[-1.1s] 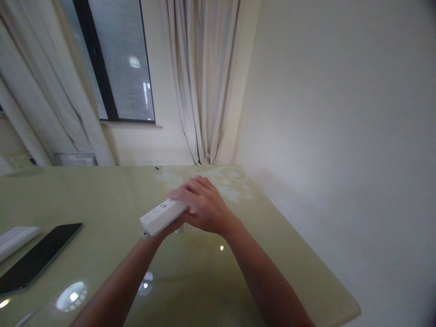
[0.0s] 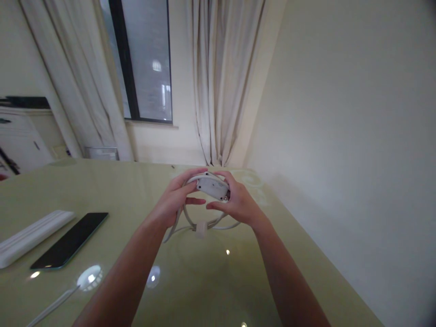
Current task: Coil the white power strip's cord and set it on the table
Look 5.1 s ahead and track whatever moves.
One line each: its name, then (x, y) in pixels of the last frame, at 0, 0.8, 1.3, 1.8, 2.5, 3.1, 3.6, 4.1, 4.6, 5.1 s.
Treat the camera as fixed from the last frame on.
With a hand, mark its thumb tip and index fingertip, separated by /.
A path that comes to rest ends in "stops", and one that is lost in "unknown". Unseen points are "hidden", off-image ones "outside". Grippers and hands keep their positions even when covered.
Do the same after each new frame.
white power strip with grey cord: (213, 186) (293, 162) (220, 185) (211, 195) (201, 205) (249, 200) (268, 217) (266, 233) (270, 238) (260, 231)
left hand: (203, 180)/(205, 170) (173, 172)/(169, 171) (173, 165)/(174, 166) (173, 165)/(184, 162) (207, 178)/(206, 181) (199, 175)/(200, 177) (188, 189)/(188, 194) (206, 182)/(204, 180) (205, 222)/(199, 212) (233, 228)/(235, 230)
right hand: (208, 203)/(213, 175) (268, 165)/(281, 159) (214, 198)/(218, 188) (203, 216)/(207, 192) (204, 214)/(205, 202) (243, 215)/(247, 205) (258, 220)/(264, 213) (218, 194)/(218, 188) (240, 116)/(240, 139) unknown

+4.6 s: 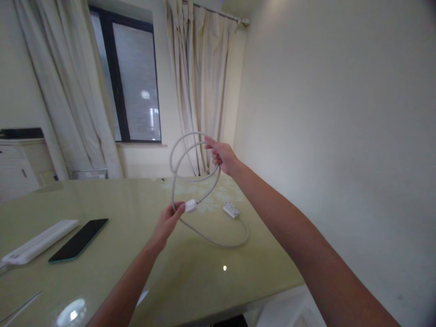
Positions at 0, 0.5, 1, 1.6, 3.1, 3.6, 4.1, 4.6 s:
white power strip with grey cord: (231, 210) (230, 213) (229, 235) (229, 237) (224, 168) (217, 164) (224, 159) (227, 158)
left hand: (188, 206)/(185, 205) (211, 214)/(212, 215) (199, 193)/(203, 192) (201, 189)/(198, 185) (180, 174)/(182, 181) (171, 179)/(174, 174) (168, 182)/(157, 166) (176, 179)/(182, 176)

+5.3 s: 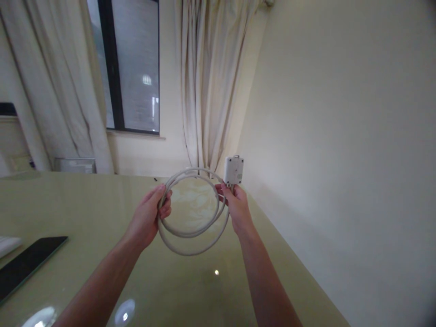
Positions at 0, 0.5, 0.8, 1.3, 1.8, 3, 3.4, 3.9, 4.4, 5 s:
white power strip with grey cord: (234, 171) (194, 211) (192, 214) (236, 191) (237, 201) (237, 202) (237, 203) (222, 211) (200, 218) (205, 208)
left hand: (170, 186)/(169, 194) (181, 192)/(185, 213) (184, 198)/(181, 217) (200, 226)/(201, 225) (200, 230)/(201, 232) (192, 246)/(187, 258) (186, 242)/(182, 252) (189, 233)/(185, 240) (184, 231)/(181, 224) (182, 202)/(178, 208)
right hand: (221, 182)/(219, 184) (206, 205)/(199, 185) (212, 213)/(206, 211) (233, 202)/(235, 202) (239, 206)/(240, 199) (217, 234)/(217, 220) (225, 235)/(225, 232) (203, 249)/(203, 246) (197, 244)/(197, 233) (199, 221)/(202, 214)

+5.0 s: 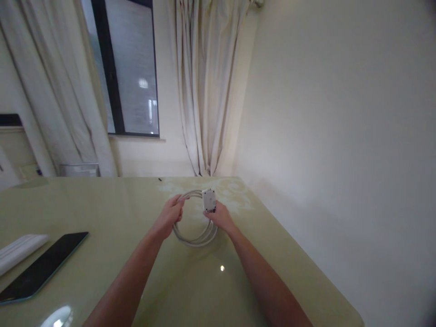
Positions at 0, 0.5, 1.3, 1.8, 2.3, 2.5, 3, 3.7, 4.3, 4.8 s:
white power strip with grey cord: (209, 201) (215, 186) (238, 167) (243, 172) (190, 196) (196, 191) (149, 293) (168, 243) (179, 239) (212, 233)
left hand: (188, 195)/(185, 202) (182, 183)/(184, 192) (203, 209)/(200, 185) (180, 185)/(184, 191) (153, 174)/(156, 169) (155, 174)/(158, 178) (142, 190)/(146, 203) (156, 183)/(161, 168) (171, 181)/(166, 165) (191, 186)/(192, 185)
right hand: (204, 213)/(206, 207) (204, 208)/(209, 202) (222, 184)/(233, 196) (223, 188)/(227, 187) (231, 194)/(231, 196) (231, 191)/(235, 194) (229, 185)/(234, 194) (235, 175)/(236, 181) (255, 168)/(244, 175) (234, 174)/(224, 182)

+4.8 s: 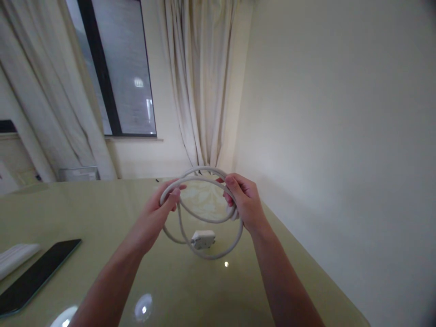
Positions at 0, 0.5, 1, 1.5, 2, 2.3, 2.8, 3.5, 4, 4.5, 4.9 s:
white power strip with grey cord: (204, 240) (207, 234) (189, 243) (196, 246) (207, 243) (205, 248) stops
left hand: (180, 189)/(183, 187) (185, 189)/(178, 201) (182, 189)/(181, 200) (138, 175)/(150, 183) (144, 176)/(156, 184) (175, 187)/(180, 201) (143, 187)/(149, 189) (176, 200)/(173, 193) (186, 193)/(193, 205) (141, 184)/(148, 197) (150, 172)/(152, 182)
right hand: (226, 175)/(216, 184) (214, 184)/(212, 175) (174, 207)/(177, 200) (224, 175)/(217, 174) (234, 187)/(233, 196) (212, 186)/(205, 189) (260, 167)/(253, 175) (244, 173)/(236, 180) (217, 179)/(215, 183) (209, 191)/(203, 195) (194, 201)/(193, 204)

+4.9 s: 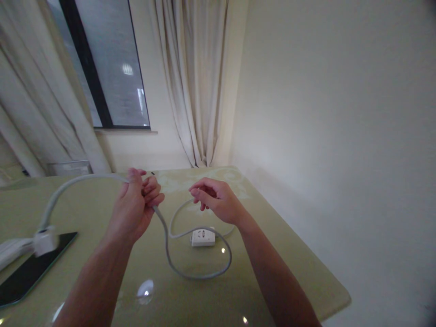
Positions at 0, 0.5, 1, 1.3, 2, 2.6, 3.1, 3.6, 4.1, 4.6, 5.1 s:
white power strip with grey cord: (203, 237) (201, 237) (201, 237) (202, 237) (203, 236) (203, 237) (202, 240) (197, 191) (166, 154) (146, 168) (123, 172)
left hand: (144, 163)/(147, 173) (162, 177)/(165, 178) (179, 199)/(183, 186) (174, 192)/(177, 193) (141, 188)/(147, 188) (189, 187)/(195, 197) (161, 173)/(167, 167) (181, 184)/(190, 174) (188, 184)/(181, 187) (187, 184)/(185, 187) (178, 178)/(176, 180)
right hand: (191, 191)/(190, 194) (186, 193)/(189, 176) (200, 179)/(198, 172) (234, 160)/(227, 168) (247, 156)/(238, 165) (190, 187)/(189, 189) (210, 257)/(208, 228) (205, 195)/(203, 201) (193, 172)/(180, 168) (185, 174)/(194, 180) (184, 186)/(179, 166)

